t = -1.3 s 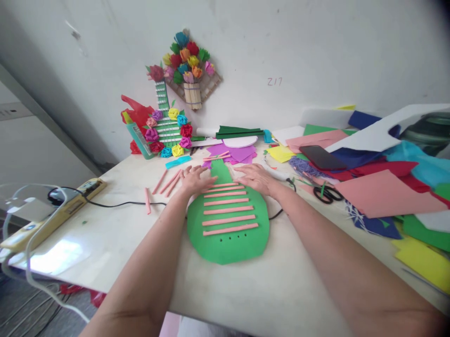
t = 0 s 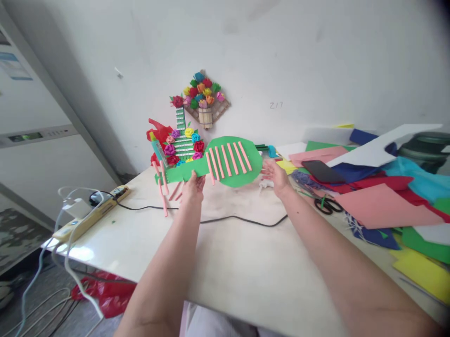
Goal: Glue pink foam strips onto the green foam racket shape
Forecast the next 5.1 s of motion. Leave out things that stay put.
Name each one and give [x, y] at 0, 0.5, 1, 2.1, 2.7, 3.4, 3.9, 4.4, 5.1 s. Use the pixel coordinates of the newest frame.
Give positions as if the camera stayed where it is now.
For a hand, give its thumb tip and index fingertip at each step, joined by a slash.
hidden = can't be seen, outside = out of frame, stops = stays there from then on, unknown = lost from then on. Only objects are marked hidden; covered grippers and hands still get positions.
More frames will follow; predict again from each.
green foam racket shape with pink strips: [221, 164] [227, 167] [229, 170] [230, 180] [234, 182] [232, 178] [231, 172] [246, 169] [248, 172]
left hand: [194, 171]/[195, 172] [202, 181]/[202, 179] [208, 181]/[209, 180] [208, 182]/[208, 183] [211, 182]/[210, 182] [210, 181]/[209, 181] [208, 180]/[208, 179] [221, 179]/[224, 190] [225, 170]/[221, 172]
right hand: [271, 160]/[263, 162] [263, 173]/[259, 174] [256, 179]/[256, 178] unknown

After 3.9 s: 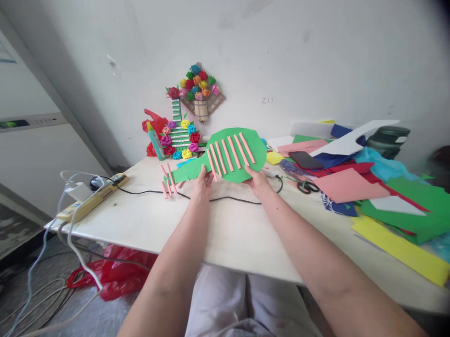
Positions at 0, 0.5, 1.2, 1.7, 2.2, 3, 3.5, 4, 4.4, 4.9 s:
green foam racket shape with pink strips: [226, 157] [239, 154] [241, 158] [226, 147] [226, 161] stops
left hand: [204, 166]/[204, 165] [216, 164]/[219, 174] [220, 156]/[217, 158] [219, 159]/[215, 161] [221, 169]/[220, 168] [221, 167]/[221, 168] unknown
right hand: [245, 167]/[247, 163] [258, 161]/[259, 160] [263, 161]/[263, 162] [272, 156]/[255, 163] [245, 177]/[242, 180] [246, 204]/[247, 211] [250, 198]/[250, 203] [249, 187]/[248, 191] [243, 176]/[239, 175] [240, 178]/[238, 179]

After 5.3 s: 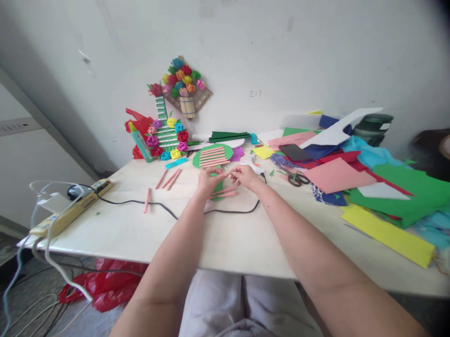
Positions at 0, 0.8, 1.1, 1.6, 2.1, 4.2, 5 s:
pink foam strip: [174, 180] [174, 180] [174, 180] [174, 180] [174, 180] [176, 178] [229, 170]
right hand: [232, 174]/[230, 175] [231, 177]/[230, 178] [232, 178]/[231, 180] [232, 175]/[232, 177] [234, 168]/[236, 171] [236, 170]/[237, 173] [234, 162]/[236, 168]

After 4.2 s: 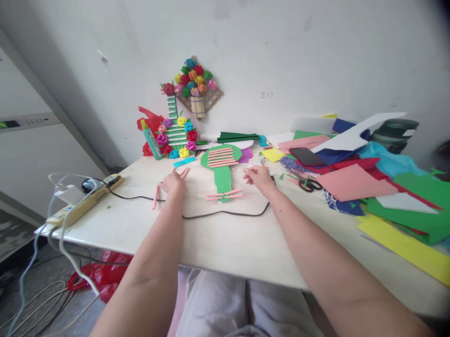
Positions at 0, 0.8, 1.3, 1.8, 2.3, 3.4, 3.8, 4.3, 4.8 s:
pink foam strip: [184, 176] [240, 171] [237, 178] [235, 174] [233, 172] [220, 180] stops
left hand: [183, 177]/[182, 179] [238, 174]/[239, 173] [240, 178]/[237, 181] [237, 175]/[234, 179] [233, 173]/[234, 175] [215, 181]/[216, 181] stops
right hand: [245, 171]/[245, 175] [244, 163]/[245, 169] [240, 168]/[241, 174] [250, 161]/[250, 168] [246, 167]/[247, 171] [242, 175]/[242, 179] [237, 179]/[234, 176] stops

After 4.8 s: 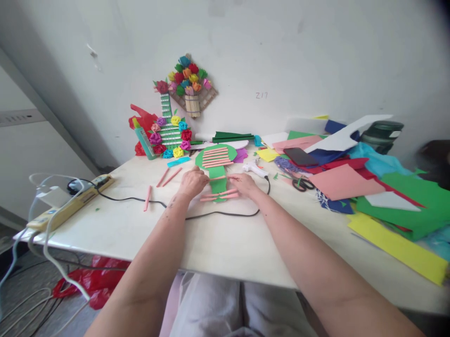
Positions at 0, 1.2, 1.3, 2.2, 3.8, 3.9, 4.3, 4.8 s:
pink foam strip: [216, 179] [222, 167] [223, 167] [222, 168] [219, 168] [219, 167] [228, 180] [226, 178]
black-handled scissors: [298, 183] [298, 183] [298, 183] hidden [276, 142] [271, 145] [248, 161] [250, 164]
left hand: [208, 181]/[209, 182] [223, 168]/[225, 167] [224, 167]/[225, 167] [223, 169]/[224, 169] [221, 169]/[220, 169] [221, 169]/[221, 170] [230, 180]/[230, 182] [229, 177]/[228, 180]
right hand: [232, 180]/[226, 178] [264, 170]/[261, 169] [276, 171]/[275, 168] [290, 180]/[298, 175] [275, 151]/[277, 145] unknown

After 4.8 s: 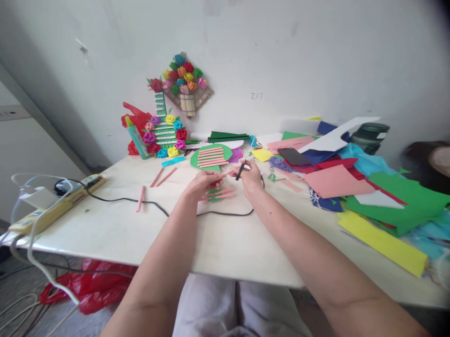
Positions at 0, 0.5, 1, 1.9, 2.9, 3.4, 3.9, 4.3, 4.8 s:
pink foam strip: [221, 178] [211, 163] [210, 165] [218, 170] stops
black-handled scissors: [244, 164] [238, 171] [236, 175] [229, 180] stops
left hand: [223, 177]/[223, 180] [209, 168]/[208, 169] [207, 168]/[208, 169] [217, 172]/[214, 175] [208, 167]/[212, 172] [218, 173]/[217, 178] [219, 174]/[217, 177] [220, 174]/[218, 177] [218, 172]/[216, 172]
right hand: [233, 167]/[243, 162] [232, 167]/[234, 171] [231, 175]/[234, 180] [223, 181]/[229, 186] [223, 182]/[229, 186] [223, 184]/[228, 186] stops

